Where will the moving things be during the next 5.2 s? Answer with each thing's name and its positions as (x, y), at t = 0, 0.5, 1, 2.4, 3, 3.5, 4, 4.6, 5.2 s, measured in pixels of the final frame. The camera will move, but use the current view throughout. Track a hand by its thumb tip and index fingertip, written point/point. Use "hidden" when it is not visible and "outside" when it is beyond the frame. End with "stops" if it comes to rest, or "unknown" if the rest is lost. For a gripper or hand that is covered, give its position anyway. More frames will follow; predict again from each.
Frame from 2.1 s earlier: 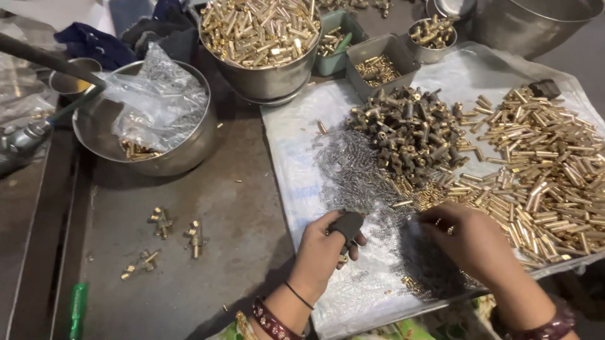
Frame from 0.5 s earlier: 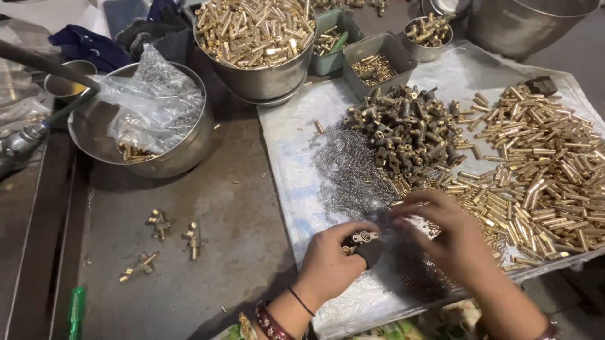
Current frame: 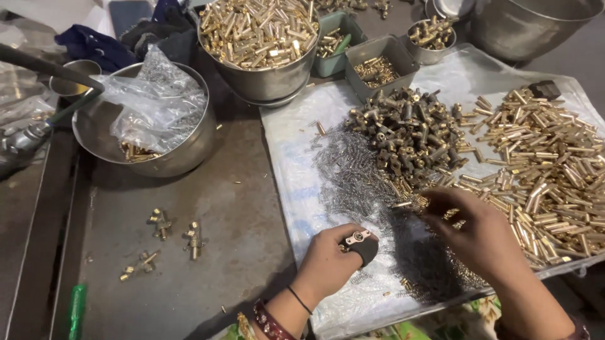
bunch of brass valve bodies: (355, 240) (363, 249) (356, 275) (348, 234) (354, 239) (362, 246) (360, 246) (335, 258) (343, 253)
brass spindle rod: hidden hidden hidden hidden (402, 218) (371, 234) (372, 235) hidden hidden
left hand: (366, 247)/(372, 237) (368, 261)/(376, 241) (368, 243)/(389, 243) (356, 246)/(368, 235) (361, 252)/(369, 239) (364, 260)/(371, 244) (366, 261)/(376, 247) (351, 228)/(360, 245) (343, 218)/(359, 242)
right hand: (426, 219)/(425, 200) (393, 236)/(386, 224) (377, 257)/(376, 231) (476, 157)/(481, 146) (406, 220)/(403, 209) (385, 230)/(380, 221) (384, 233)/(380, 223) (450, 208)/(445, 197) (407, 230)/(405, 220)

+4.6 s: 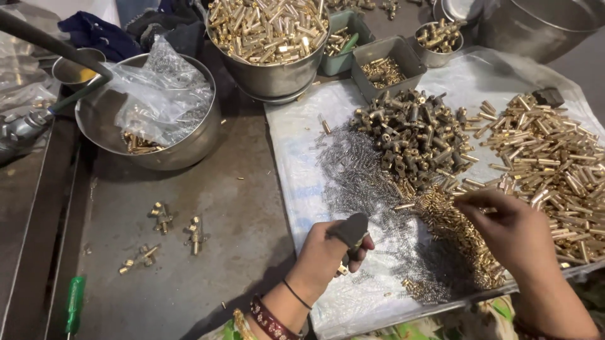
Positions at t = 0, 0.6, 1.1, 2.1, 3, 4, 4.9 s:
bunch of brass valve bodies: (346, 259) (353, 254) (354, 260) (357, 231) (177, 213) stops
bunch of brass valve bodies: hidden hidden hidden hidden (379, 245) (362, 234) (377, 246)
left hand: (361, 230)/(369, 246) (353, 220)/(368, 243) (355, 228)/(368, 243) (369, 235)/(373, 222) (386, 258)/(388, 239) (380, 247)/(387, 233) (375, 262)/(387, 241)
right hand: (460, 213)/(455, 201) (417, 233)/(415, 223) (373, 252)/(376, 240) (404, 221)/(402, 208) (401, 242)/(398, 231) (478, 180)/(482, 173) (406, 235)/(400, 227)

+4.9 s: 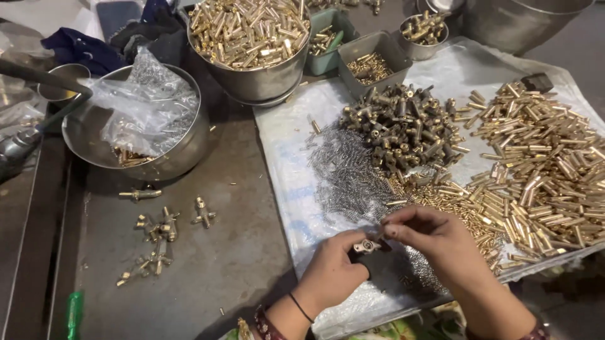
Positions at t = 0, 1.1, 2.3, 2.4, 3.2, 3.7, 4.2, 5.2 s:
bunch of brass valve bodies: (366, 246) (356, 261) (347, 255) (348, 255) (349, 265) (340, 233) (331, 228) (362, 254)
left hand: (364, 263)/(376, 241) (363, 233)/(370, 262) (341, 224)/(353, 252) (344, 223)/(354, 253) (360, 238)/(366, 260) (361, 247)/(358, 223) (345, 235)/(346, 217) (368, 270)/(377, 257)
right hand: (394, 233)/(389, 226) (424, 229)/(426, 218) (362, 258)/(361, 245) (362, 258)/(362, 245) (406, 199)/(413, 184) (382, 217)/(381, 199) (384, 286)/(369, 272) (375, 256)/(379, 249)

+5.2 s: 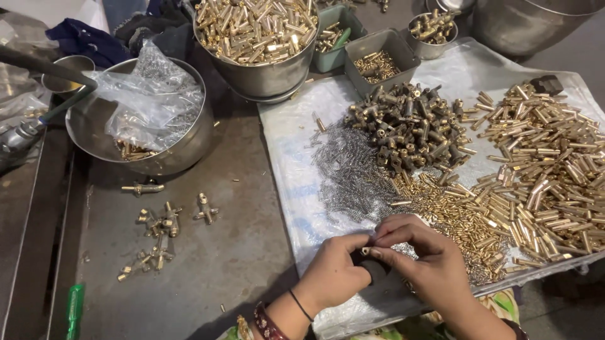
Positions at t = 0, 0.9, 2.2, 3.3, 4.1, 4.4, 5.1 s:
bunch of brass valve bodies: (364, 252) (350, 238) (336, 246) (339, 257) (344, 259) (342, 260) (345, 256)
left hand: (370, 269)/(379, 256) (363, 250)/(371, 235) (347, 223)/(358, 232) (337, 216)/(350, 237) (345, 225)/(357, 244) (349, 228)/(357, 251) (353, 239)/(364, 239)
right hand: (377, 255)/(381, 247) (413, 214)/(412, 204) (400, 226)/(394, 210) (352, 245)/(353, 233) (385, 210)/(385, 198) (432, 167)/(431, 146) (428, 172)/(441, 153)

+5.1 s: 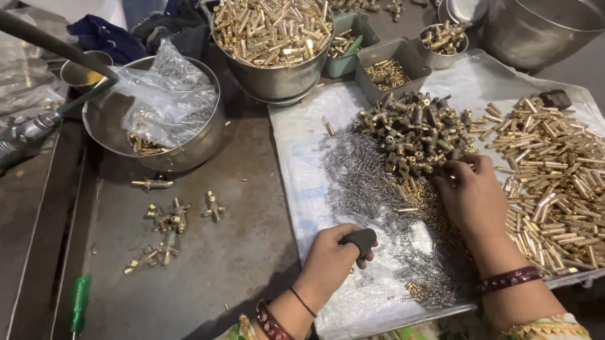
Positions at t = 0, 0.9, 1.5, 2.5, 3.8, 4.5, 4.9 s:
bunch of brass valve bodies: (354, 260) (363, 250) (369, 246) (358, 239) (377, 262) (355, 263) (354, 263)
left hand: (362, 244)/(374, 244) (382, 258)/(377, 253) (380, 259)/(374, 244) (370, 248)/(376, 236) (383, 278)/(391, 275) (362, 224)/(375, 249) (358, 222)/(375, 247)
right hand: (437, 180)/(451, 163) (443, 205)/(439, 187) (426, 184)/(430, 179) (414, 190)/(423, 186) (396, 250)/(390, 241) (395, 308)/(394, 296) (402, 290)/(393, 272)

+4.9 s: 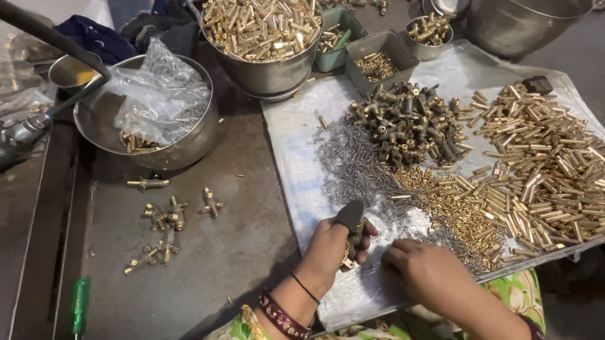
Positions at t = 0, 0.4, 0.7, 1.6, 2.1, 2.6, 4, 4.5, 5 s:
bunch of brass valve bodies: (351, 249) (351, 244) (349, 245) (349, 246) (351, 255) (282, 207) (202, 200) stops
brass valve body: hidden hidden hidden hidden hidden hidden (351, 214) (357, 224) (373, 234)
left hand: (353, 211)/(370, 234) (352, 212)/(367, 227) (349, 205)/(368, 234) (350, 214)/(366, 235) (352, 220)/(364, 236) (282, 201)/(289, 195) (357, 225)/(358, 209) (359, 238)/(368, 220) (378, 249)/(387, 231)
right hand: (398, 274)/(389, 258) (393, 279)/(382, 262) (384, 272)/(383, 259) (393, 233)/(387, 217) (370, 243)/(369, 233) (400, 222)/(401, 208) (399, 242)/(385, 226) (389, 242)/(388, 230) (390, 235)/(388, 226)

